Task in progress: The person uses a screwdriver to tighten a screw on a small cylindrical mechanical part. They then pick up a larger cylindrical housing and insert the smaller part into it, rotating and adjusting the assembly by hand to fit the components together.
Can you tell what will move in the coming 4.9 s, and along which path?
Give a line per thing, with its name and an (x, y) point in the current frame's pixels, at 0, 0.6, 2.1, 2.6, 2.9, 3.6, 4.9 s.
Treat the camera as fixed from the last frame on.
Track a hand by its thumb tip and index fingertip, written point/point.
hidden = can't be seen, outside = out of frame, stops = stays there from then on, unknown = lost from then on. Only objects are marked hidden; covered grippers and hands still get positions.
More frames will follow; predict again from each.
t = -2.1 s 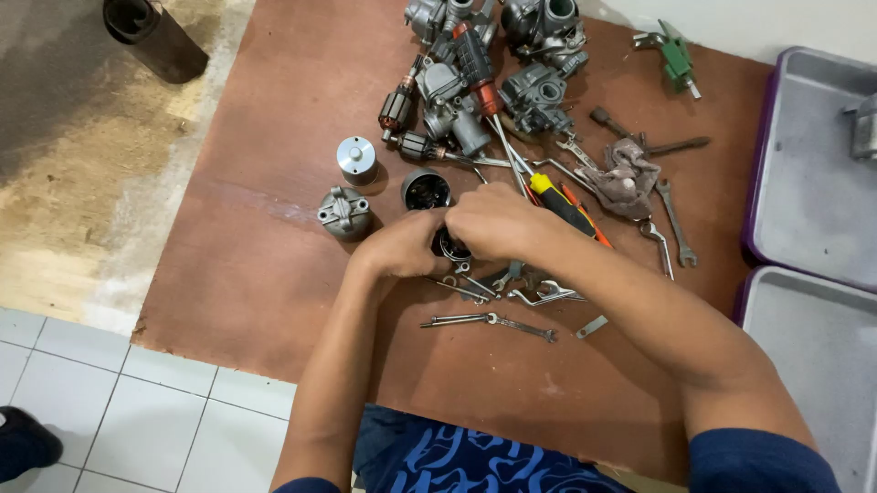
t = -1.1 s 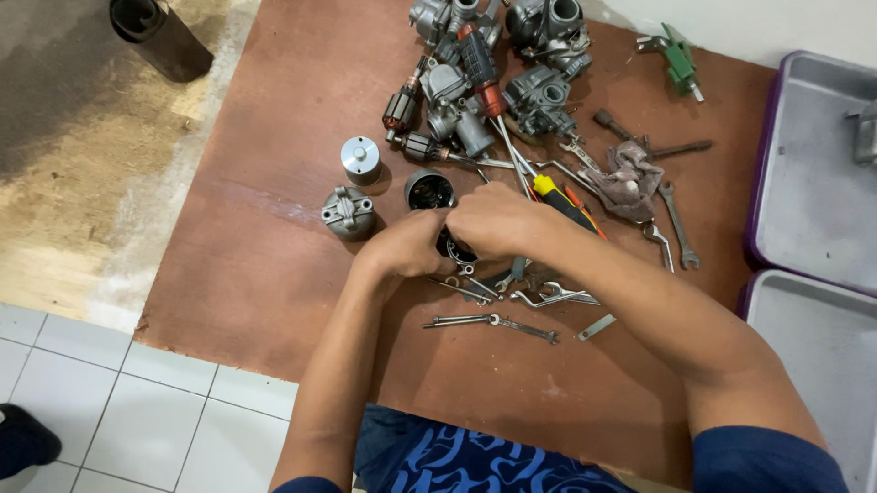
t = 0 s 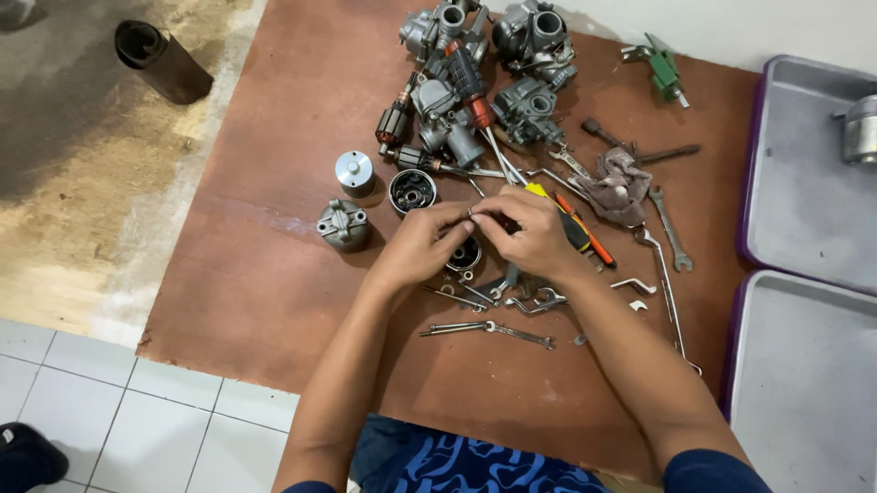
large red and black screwdriver: (480, 110) (480, 110) (655, 158) (640, 175) (635, 191) (692, 145) (533, 211)
tiny metal screw: (470, 212) hidden (411, 182) (413, 182) (415, 180) (466, 226) hidden
left hand: (469, 228)/(481, 218) (462, 215)/(475, 225) (401, 176)/(426, 173) (407, 179)/(432, 170) (410, 182)/(432, 168) (388, 169)/(438, 166) (460, 210)/(475, 202)
right hand: (476, 215)/(472, 211) (474, 218)/(468, 213) (569, 164)/(558, 162) (551, 173)/(543, 172) (542, 180)/(536, 178) (598, 176)/(583, 176) (489, 236)/(491, 229)

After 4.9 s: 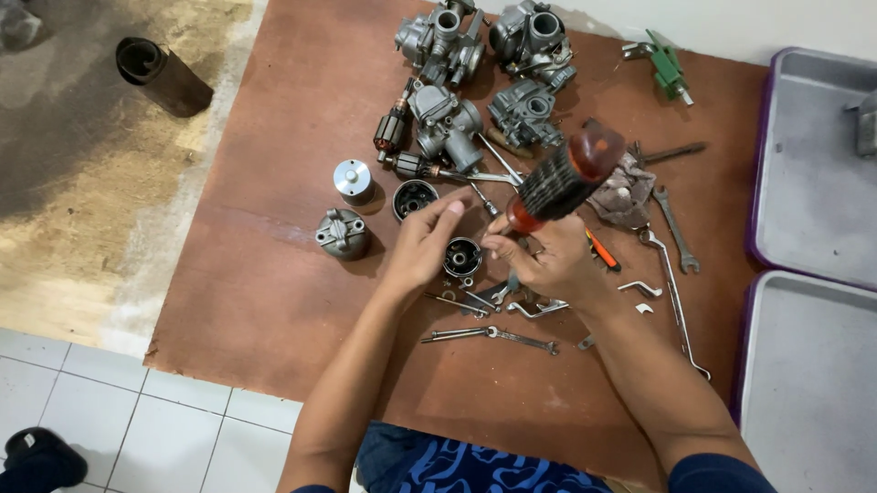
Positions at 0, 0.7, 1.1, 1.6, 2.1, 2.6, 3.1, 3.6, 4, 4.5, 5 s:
large red and black screwdriver: (529, 208) (516, 205) (521, 211) (522, 230) (521, 214) (503, 228) (511, 221) (511, 228) (506, 239) (507, 235) (572, 97)
left hand: (458, 210)/(474, 201) (480, 235)/(467, 262) (477, 235)/(480, 256) (471, 232)/(476, 255) (470, 239)/(484, 251) (478, 232)/(465, 258) (476, 233)/(461, 260) (472, 238)/(473, 260) (474, 233)/(468, 261) (475, 233)/(475, 256) (470, 235)/(482, 248)
right hand: (485, 235)/(488, 227) (482, 232)/(474, 224) (481, 238)/(481, 222) (490, 248)/(480, 233) (479, 239)/(483, 259) (475, 242)/(483, 246) (476, 242)/(487, 237) (479, 250)/(479, 257) (477, 253)/(479, 257) (469, 248)/(481, 250) (534, 160)/(529, 141)

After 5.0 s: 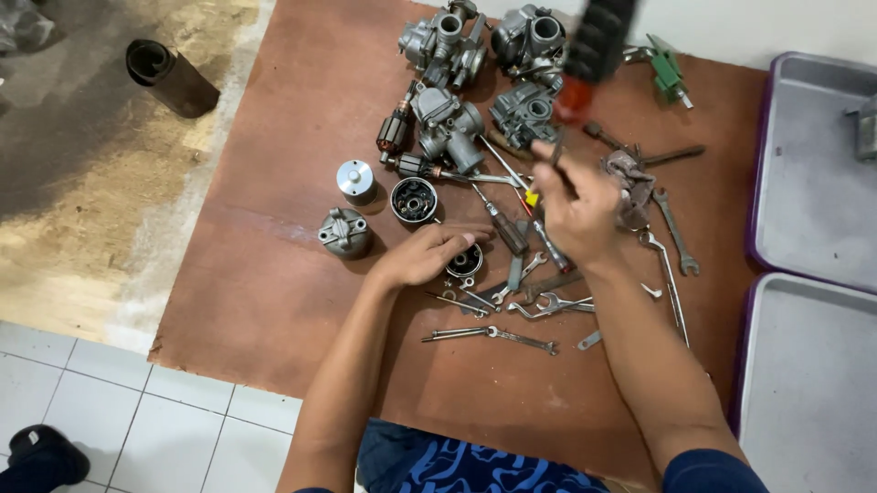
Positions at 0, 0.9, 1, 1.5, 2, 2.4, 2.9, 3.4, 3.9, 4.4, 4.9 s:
large red and black screwdriver: (573, 100) (491, 112) stops
small brown-handled screwdriver: (503, 226) (503, 226) (503, 226) (507, 213) (513, 219) (480, 236) (471, 233) (472, 233) (472, 241) hidden hidden
left hand: (473, 236)/(484, 250) (469, 233)/(487, 242) (470, 234)/(488, 243) (468, 235)/(486, 229) (460, 229)/(480, 227) (458, 225)/(479, 230) (453, 228)/(474, 242) (453, 226)/(466, 252) (454, 229)/(461, 255) (445, 241)/(453, 251) (469, 285)/(473, 246)
right hand: (536, 162)/(531, 144) (510, 180)/(523, 167) (511, 184)/(527, 169) (513, 227)/(529, 210) (515, 226)/(509, 211) (476, 246)/(472, 229) (463, 239)/(465, 221) (468, 240)/(466, 224) (464, 244)/(459, 225) (472, 250)/(451, 243) (476, 244)/(459, 235)

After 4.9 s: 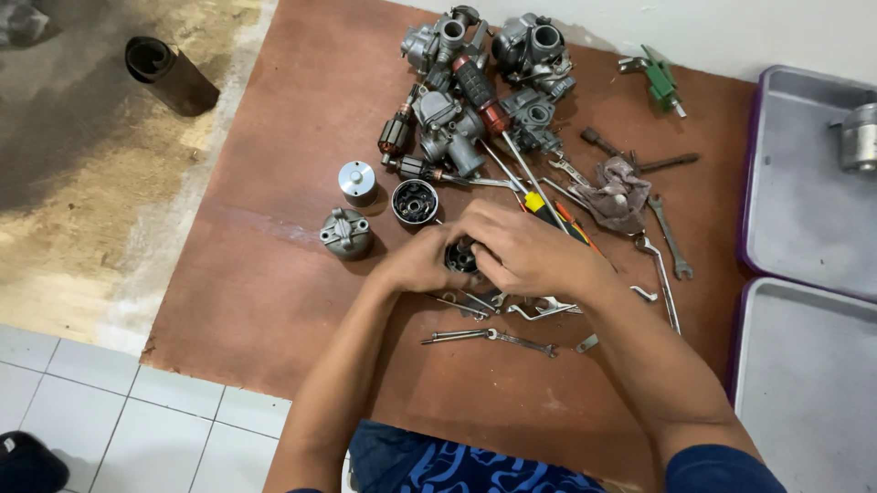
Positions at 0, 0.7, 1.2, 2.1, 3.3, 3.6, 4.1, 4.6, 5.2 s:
round metal motor end cap with bolt lugs: (463, 255) (474, 261) (475, 264) (476, 259) (472, 251) (478, 247) (478, 254) (478, 248) (479, 247)
small brown-handled screwdriver: hidden hidden hidden (472, 253) (483, 251) (488, 248) (497, 244) (507, 239) (498, 232)
left hand: (468, 289)/(472, 251) (488, 297)/(487, 249) (491, 291)/(491, 244) (490, 292)/(480, 247) (485, 277)/(472, 243) (493, 276)/(477, 238) (489, 266)/(470, 241) (488, 272)/(477, 235) (492, 272)/(478, 233)
right hand: (479, 248)/(462, 239) (482, 252)/(474, 243) (474, 262)/(479, 242) (479, 267)/(490, 240) (489, 260)/(490, 238) (500, 266)/(497, 250) (489, 274)/(493, 251) (515, 250)/(495, 220) (508, 245)/(492, 215)

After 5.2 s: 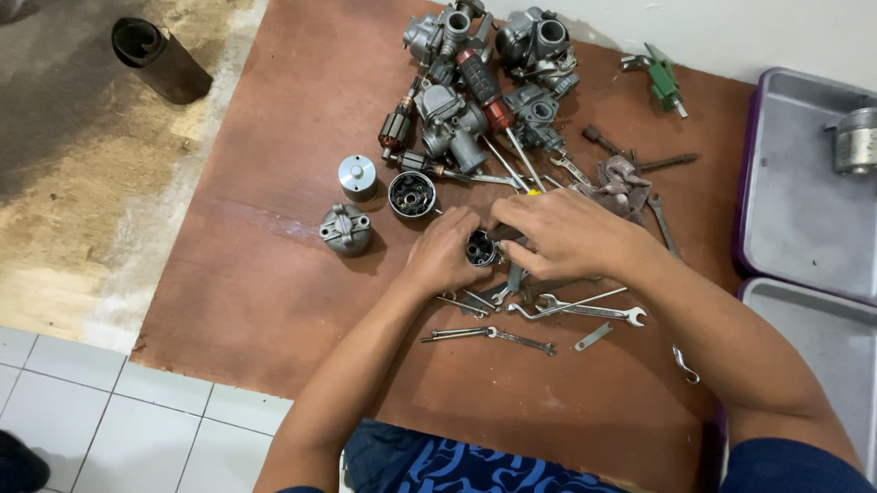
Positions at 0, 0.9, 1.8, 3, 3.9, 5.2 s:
round metal motor end cap with bolt lugs: (480, 248) (480, 248) (480, 249) (482, 250) (480, 248) (462, 235)
left hand: (492, 273)/(478, 234) (485, 271)/(480, 235) (484, 272)/(481, 236) (489, 274)/(479, 239) (492, 275)/(474, 236) (484, 230)/(466, 209)
right hand: (511, 248)/(495, 216) (528, 230)/(510, 238) (532, 234)/(514, 236) (537, 240)/(514, 235) (494, 244)/(505, 229) (514, 243)/(506, 232)

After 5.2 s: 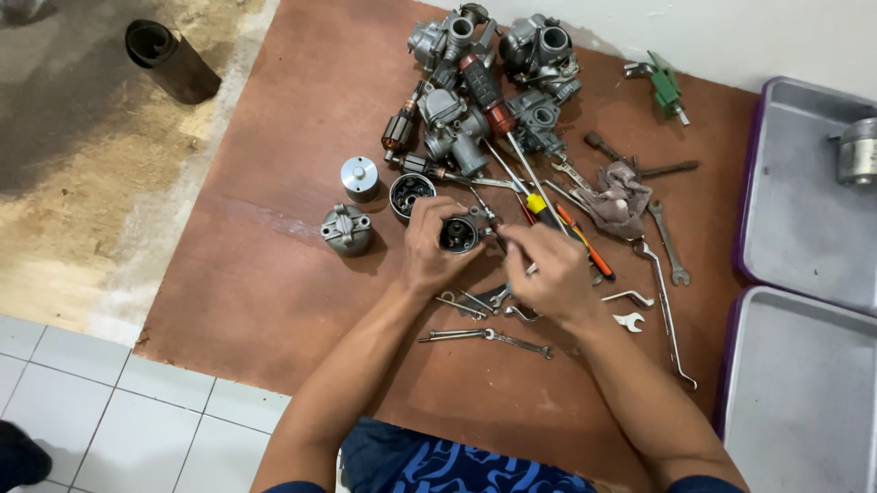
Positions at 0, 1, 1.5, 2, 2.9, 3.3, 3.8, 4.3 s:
round metal motor end cap with bolt lugs: (459, 234) (470, 227) (474, 227) (477, 230) (465, 237) (468, 230) (483, 227) (482, 246)
left hand: (481, 230)/(463, 209) (464, 230)/(470, 203) (466, 233)/(471, 208) (468, 230)/(471, 210) (494, 244)/(472, 208) (498, 252)/(470, 194) (497, 254)/(479, 202) (500, 265)/(472, 225)
right hand: (510, 242)/(502, 232) (484, 280)/(472, 233) (499, 266)/(487, 237) (496, 252)/(473, 228) (497, 253)/(481, 221) (494, 236)/(491, 208) (505, 218)/(500, 200) (525, 204)/(516, 193)

